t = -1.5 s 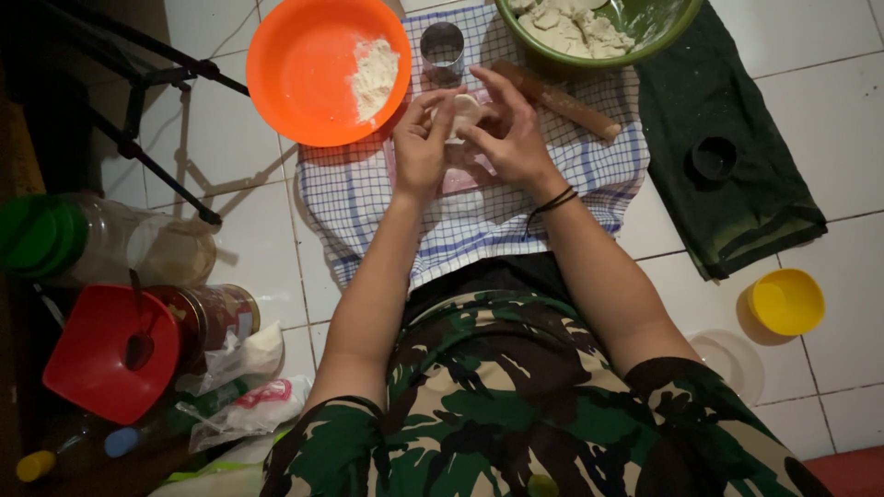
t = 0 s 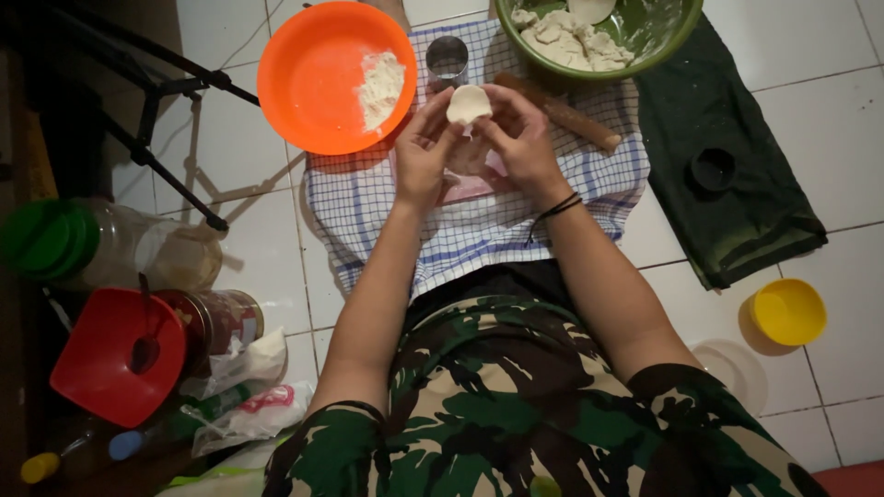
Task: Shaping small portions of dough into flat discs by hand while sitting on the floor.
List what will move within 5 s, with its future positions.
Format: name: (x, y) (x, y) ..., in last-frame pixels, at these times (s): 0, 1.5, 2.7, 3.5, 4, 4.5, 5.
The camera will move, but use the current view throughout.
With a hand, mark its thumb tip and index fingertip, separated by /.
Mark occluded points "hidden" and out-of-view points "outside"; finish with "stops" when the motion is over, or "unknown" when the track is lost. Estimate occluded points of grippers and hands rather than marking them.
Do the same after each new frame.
small white dough disc: (468, 105) (475, 114) (478, 116) (474, 120) (479, 122) (498, 119) (498, 119)
left hand: (463, 127)/(451, 92) (462, 123)/(462, 112) (470, 120)/(466, 112) (469, 126)/(466, 116) (471, 126)/(469, 120) (390, 164)/(390, 153) (316, 182)/(324, 209)
right hand: (473, 126)/(477, 89) (475, 124)/(476, 108) (474, 120)/(478, 108) (476, 120)/(478, 105) (477, 123)/(479, 113) (644, 100)/(657, 84) (631, 131)/(625, 128)

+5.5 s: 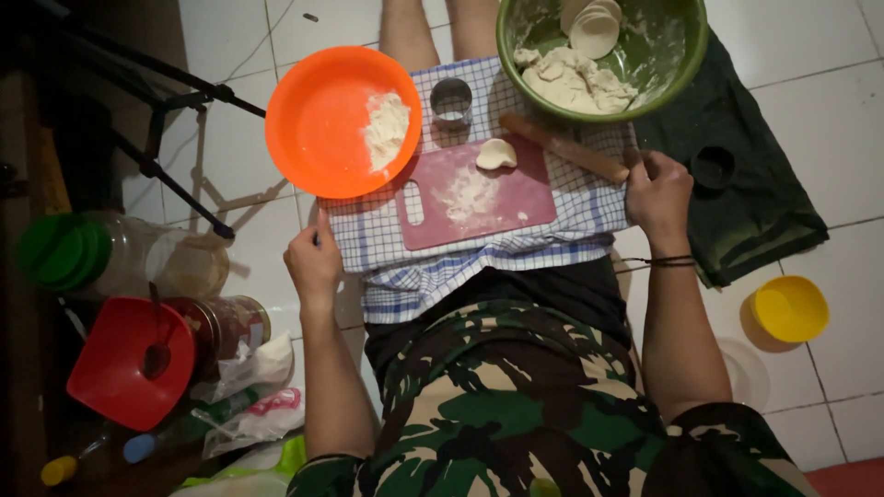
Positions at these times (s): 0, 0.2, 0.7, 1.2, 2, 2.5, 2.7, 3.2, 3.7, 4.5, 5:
small white dough disc: (496, 155) (496, 155) (496, 155) (500, 161) (498, 165) (499, 165) (501, 165) (502, 165) (480, 169) stops
left hand: (322, 214)/(332, 244) (322, 211)/(330, 240) (437, 184)/(437, 170) (496, 174)/(491, 151) (495, 176)/(491, 147) (496, 176)/(492, 152) (496, 176)/(492, 151) (496, 176)/(492, 154) (479, 163)/(478, 157) stops
right hand: (633, 159)/(630, 156) (638, 159)/(634, 156) (526, 170)/(525, 159) (501, 174)/(509, 142) (504, 169)/(502, 158) (504, 170)/(502, 157) (505, 168)/(503, 157) (506, 168)/(503, 158) (486, 171)/(485, 163) stops

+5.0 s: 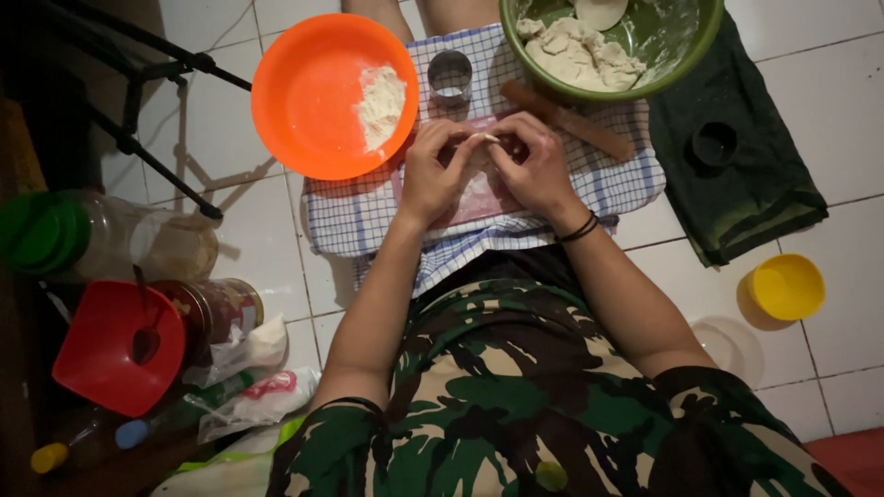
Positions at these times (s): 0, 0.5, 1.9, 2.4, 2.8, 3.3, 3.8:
small white dough disc: (485, 141) (485, 141) (460, 146) (460, 133) (479, 137) (477, 133) (481, 142)
left hand: (482, 139)/(479, 135) (481, 139)/(479, 135) (459, 129)/(454, 125) (460, 132)/(447, 102) (472, 147)/(468, 105) (475, 147)/(461, 119) (481, 149)/(479, 140)
right hand: (489, 146)/(488, 138) (489, 147)/(490, 138) (456, 176)/(462, 127) (485, 134)/(483, 117) (467, 156)/(470, 123) (478, 141)/(479, 120) (490, 132)/(493, 130)

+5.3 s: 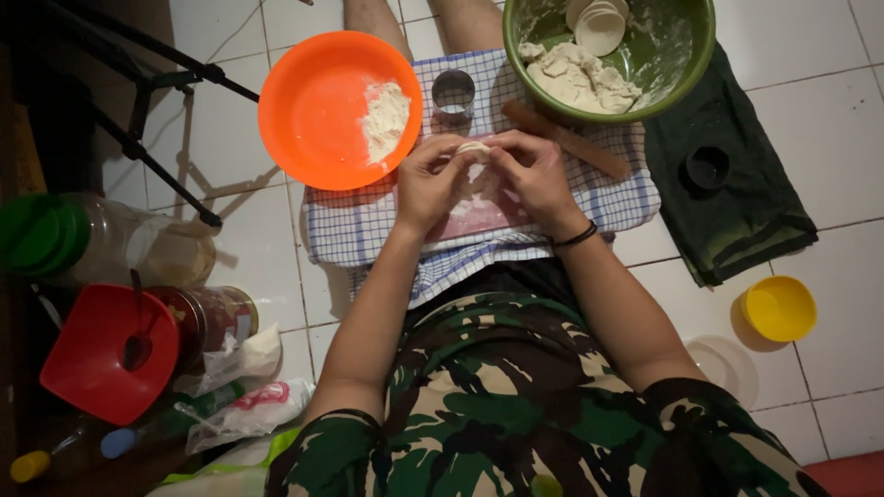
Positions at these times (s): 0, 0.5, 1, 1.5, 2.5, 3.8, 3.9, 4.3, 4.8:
right hand: (483, 153)/(478, 149) (477, 154)/(477, 135) (476, 175)/(466, 140) (472, 158)/(469, 143) (477, 156)/(487, 137) (462, 186)/(468, 125) (466, 175)/(467, 124) (477, 154)/(486, 134) (474, 155)/(487, 140)

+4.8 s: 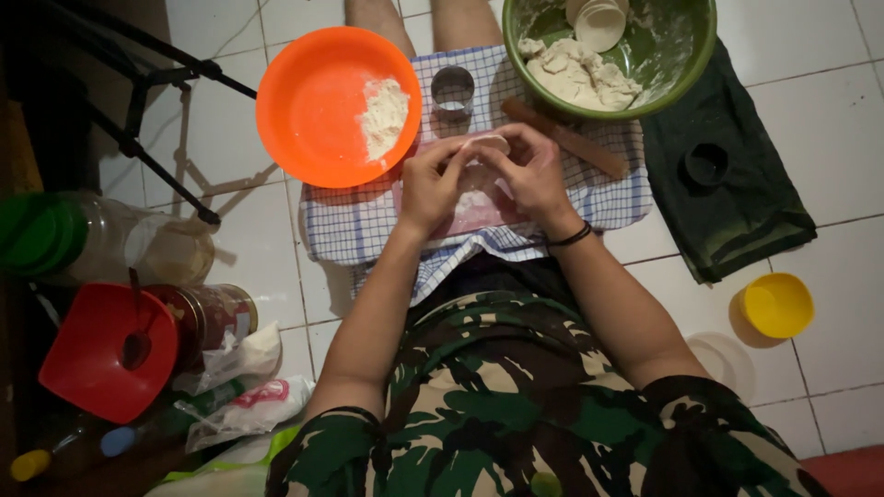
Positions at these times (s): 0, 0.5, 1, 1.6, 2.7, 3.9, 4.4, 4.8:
small white dough disc: (486, 145) (476, 141) (464, 143) (468, 150) stops
left hand: (473, 148)/(480, 142) (466, 139)/(470, 129) (470, 145)/(469, 135) (465, 148)/(467, 146) (465, 147)/(467, 132) (474, 156)/(471, 116) (478, 160)/(473, 146) (470, 154)/(466, 145)
right hand: (473, 151)/(485, 135) (473, 147)/(479, 132) (463, 146)/(471, 139) (469, 145)/(472, 132) (453, 184)/(449, 115) (476, 151)/(476, 118) (476, 146)/(478, 143) (462, 164)/(468, 137)

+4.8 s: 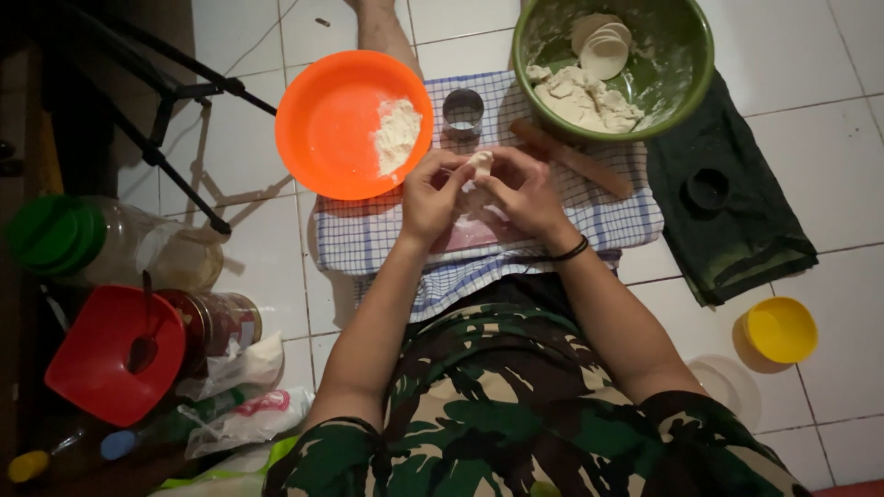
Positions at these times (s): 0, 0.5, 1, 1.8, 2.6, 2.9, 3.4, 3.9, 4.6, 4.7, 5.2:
left hand: (478, 169)/(475, 161) (475, 169)/(471, 160) (478, 169)/(476, 169) (477, 167)/(483, 142) (473, 170)/(487, 153) (475, 171)/(489, 154) (479, 174)/(475, 159) (478, 171)/(475, 162) (475, 162)/(480, 155) (475, 162)/(480, 153) (480, 166)/(490, 149)
right hand: (470, 178)/(477, 153) (466, 183)/(479, 142) (477, 179)/(477, 170) (471, 175)/(473, 163) (485, 163)/(478, 168) (491, 161)/(483, 166) (478, 169)/(474, 172) (471, 171)/(482, 159) (469, 183)/(476, 146) (472, 182)/(474, 136) (474, 181)/(477, 124)

